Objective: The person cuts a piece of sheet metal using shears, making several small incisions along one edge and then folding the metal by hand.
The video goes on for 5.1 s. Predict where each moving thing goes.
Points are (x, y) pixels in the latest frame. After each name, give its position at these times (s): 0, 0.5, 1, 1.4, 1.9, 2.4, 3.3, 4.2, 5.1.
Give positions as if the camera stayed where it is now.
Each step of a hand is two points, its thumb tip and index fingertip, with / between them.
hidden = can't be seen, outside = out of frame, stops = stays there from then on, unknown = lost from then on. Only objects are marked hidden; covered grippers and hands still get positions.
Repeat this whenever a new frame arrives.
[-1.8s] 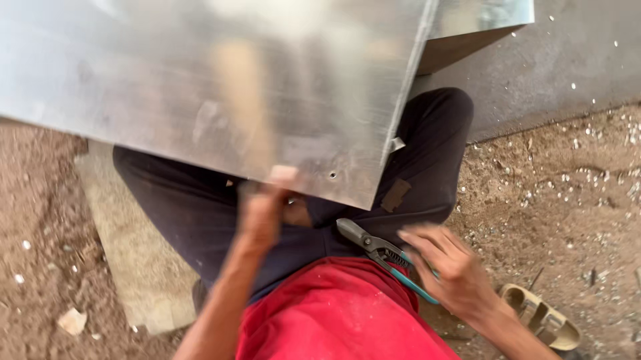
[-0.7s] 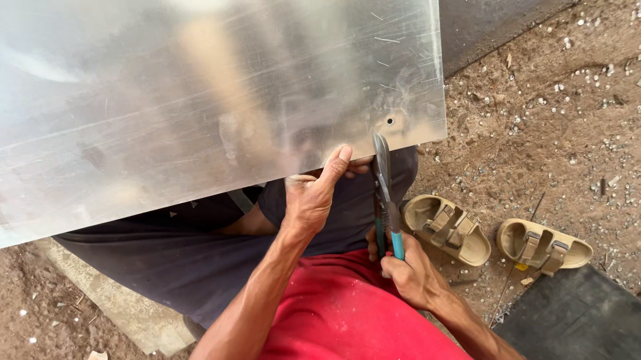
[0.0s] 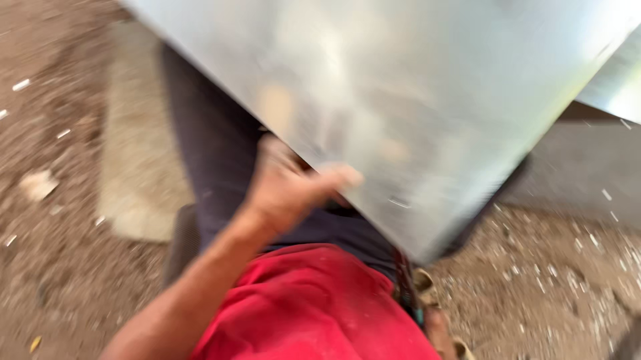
teal-handled metal shears: (407, 288) (343, 213) (328, 204) (320, 209) (315, 193) (313, 190) (293, 191) (302, 166) (458, 241)
large plain metal sheet: (391, 95) (315, 47) (302, 49) (297, 56) (304, 45) (287, 46) (193, 40) (203, 41) (406, 89)
small shiny metal strip: hidden hidden hidden (284, 183) (286, 176) (256, 177) hidden hidden hidden
left hand: (351, 169)/(343, 156) (279, 172)/(282, 177) (272, 167)/(277, 172) (274, 174)/(273, 182) (282, 180)/(281, 183) (266, 182)/(266, 181) (174, 153)/(184, 154) (162, 130)/(171, 150) (467, 194)/(469, 190)
right hand: (412, 304)/(407, 300) (363, 248)/(359, 236) (360, 249)/(354, 230) (355, 254)/(350, 239) (352, 249)/(353, 245) (354, 235)/(351, 233) (339, 233)/(328, 215) (364, 202)/(349, 195) (416, 289)/(411, 253)

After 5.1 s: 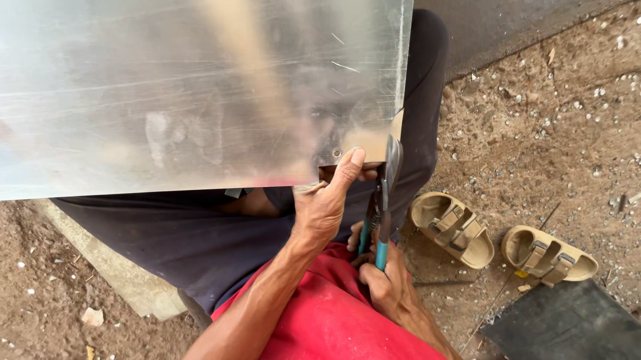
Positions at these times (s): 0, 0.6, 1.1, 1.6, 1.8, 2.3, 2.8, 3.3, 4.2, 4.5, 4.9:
teal-handled metal shears: (383, 205) (384, 191) (316, 232) (241, 207) (218, 210) (220, 208) (204, 238) (218, 218) (237, 229) (238, 214) (214, 243)
large plain metal sheet: (215, 95) (212, 94) (76, 147) (57, 160) (55, 167) (62, 166) (69, 176) (64, 172) (95, 157) (96, 150) (87, 146)
left hand: (358, 157)/(363, 147) (360, 164)/(362, 156) (167, 240)/(161, 233) (122, 252)/(123, 239) (111, 251)/(119, 238) (114, 245)/(119, 236) (117, 239)/(118, 231) (111, 248)/(115, 242) (150, 217)/(153, 208) (149, 218)/(152, 210) (139, 239)/(139, 231)
right hand: (368, 271)/(355, 232) (371, 247)/(361, 233) (365, 249)/(364, 241) (290, 242)/(285, 218) (270, 232)/(261, 214) (267, 238)/(272, 228) (243, 265)/(247, 261) (267, 242)/(261, 225) (275, 277)/(270, 253) (281, 242)/(277, 236) (257, 278)/(254, 257)

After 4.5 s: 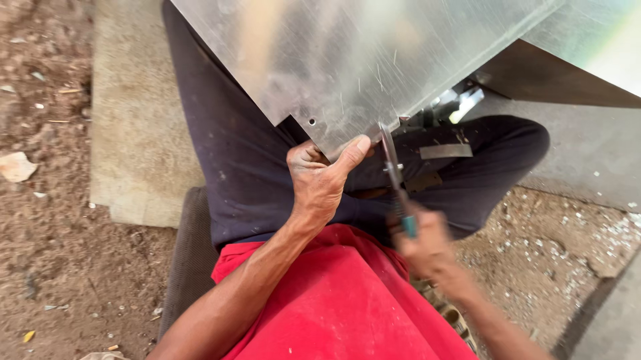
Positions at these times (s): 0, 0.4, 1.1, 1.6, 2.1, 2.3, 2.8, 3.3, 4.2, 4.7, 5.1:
teal-handled metal shears: (398, 185) (371, 199) (414, 258) (564, 327) stops
large plain metal sheet: (351, 55) (354, 47) (342, 7) (392, 21) outside outside outside outside outside hidden hidden
metal sheet with round dimple: (596, 40) (596, 40) (596, 40) (596, 40) (596, 40) (596, 40) (596, 40) (596, 40) (596, 40) (596, 40) outside
left hand: (358, 144)/(357, 138) (325, 155)/(324, 147) (388, 155)/(392, 140) (411, 167)/(401, 158) (412, 166)/(409, 154) (419, 159)/(411, 149) (287, 68)/(260, 45) (307, 111)/(308, 118) (401, 66)/(382, 58) (469, 83)/(441, 115) (384, 140)/(378, 159)
right hand: (410, 228)/(402, 221) (390, 248)/(376, 227) (427, 289)/(425, 282) (442, 186)/(446, 171) (426, 211)/(425, 202) (422, 211)/(420, 202) (416, 185)/(430, 151) (402, 239)/(396, 228) outside outside/(630, 85) (629, 161)/(638, 153)

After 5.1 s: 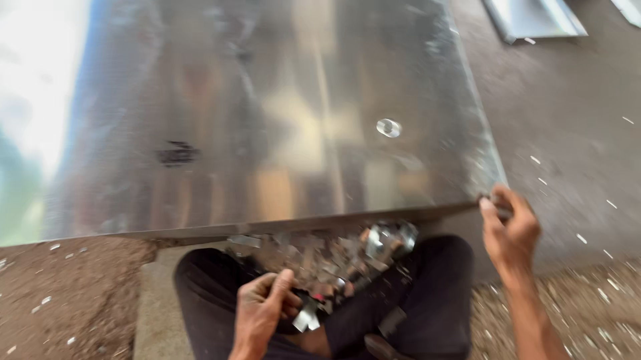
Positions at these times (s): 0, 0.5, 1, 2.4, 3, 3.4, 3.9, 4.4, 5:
teal-handled metal shears: (383, 348) (383, 348) (383, 348) (383, 348) (383, 348) (383, 348) outside outside outside
metal sheet with round dimple: (260, 120) (273, 122) (284, 182) (327, 187) (328, 192) (316, 195) (267, 222) stops
small dark notched metal gauge: (392, 322) (392, 322) (392, 322) hidden (460, 311) (457, 309) (431, 301) stops
left hand: (289, 274)/(298, 288) (288, 290)/(295, 299) (348, 273)/(363, 235) (373, 269)/(419, 247) (374, 275)/(422, 252) (374, 283)/(418, 258) (357, 330)/(364, 332) outside (427, 344)/outside
right hand: (489, 203)/(496, 193) (509, 169)/(518, 183) (390, 328)/(386, 307) (476, 283)/(478, 282) (440, 291)/(445, 285) (455, 307)/(463, 294) outside outside outside

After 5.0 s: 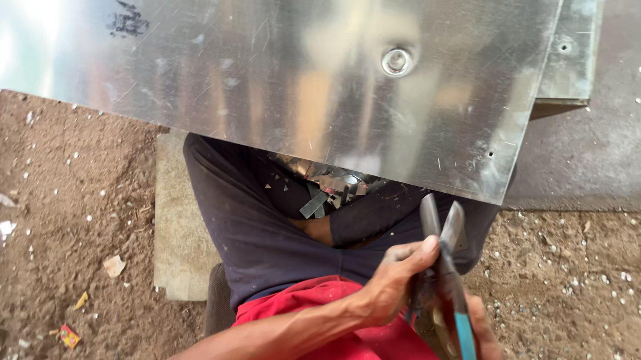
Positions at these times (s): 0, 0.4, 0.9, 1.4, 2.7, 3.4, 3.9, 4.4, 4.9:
teal-handled metal shears: (446, 275) (472, 272) (416, 236) (359, 214) (426, 225) (407, 215) (406, 200) (444, 255) (457, 255)
metal sheet with round dimple: (290, 80) (275, 78) (252, 110) (233, 117) (337, 101) (312, 96) (305, 94) (303, 86) (299, 81)
left hand: (436, 245)/(444, 272) (413, 166)/(414, 169) (268, 198)/(264, 188) (286, 211)/(292, 195) (412, 164)/(405, 149) (385, 182)/(387, 180) (381, 181)/(384, 177) (445, 156)/(448, 155) (390, 172)/(395, 172)
right hand: (444, 298)/(432, 283) (445, 328)/(446, 307) (428, 269)/(419, 258) (385, 254)/(374, 236) (404, 279)/(394, 247) (383, 248)/(379, 240) (382, 234)/(378, 223) (429, 292)/(423, 290) (434, 292)/(425, 285)

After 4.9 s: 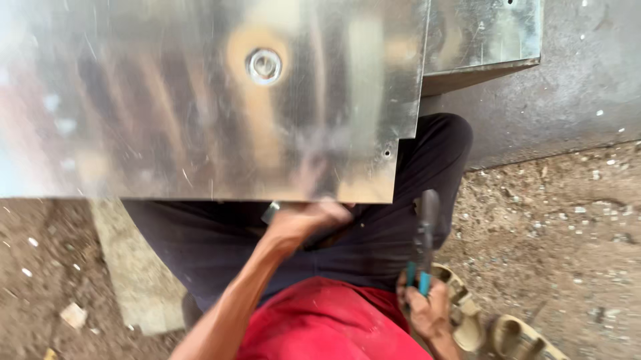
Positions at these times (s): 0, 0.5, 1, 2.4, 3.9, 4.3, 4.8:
teal-handled metal shears: (424, 245) (404, 214) (412, 215) (290, 246) (379, 236) (396, 244) (335, 222)
metal sheet with round dimple: (210, 100) (278, 88) (288, 94) (170, 159) (231, 124) (212, 129) (201, 131)
left hand: (339, 187)/(344, 182) (404, 171)/(408, 164) (413, 173)/(415, 172) (210, 261)/(204, 234) (328, 191)/(323, 170) (187, 204)/(194, 204) (231, 188)/(263, 190)
right hand: (408, 286)/(399, 280) (374, 263)/(362, 241) (373, 254)/(364, 246) (316, 274)/(317, 266) (370, 288)/(364, 281) (389, 296)/(373, 271) (358, 271)/(351, 254)

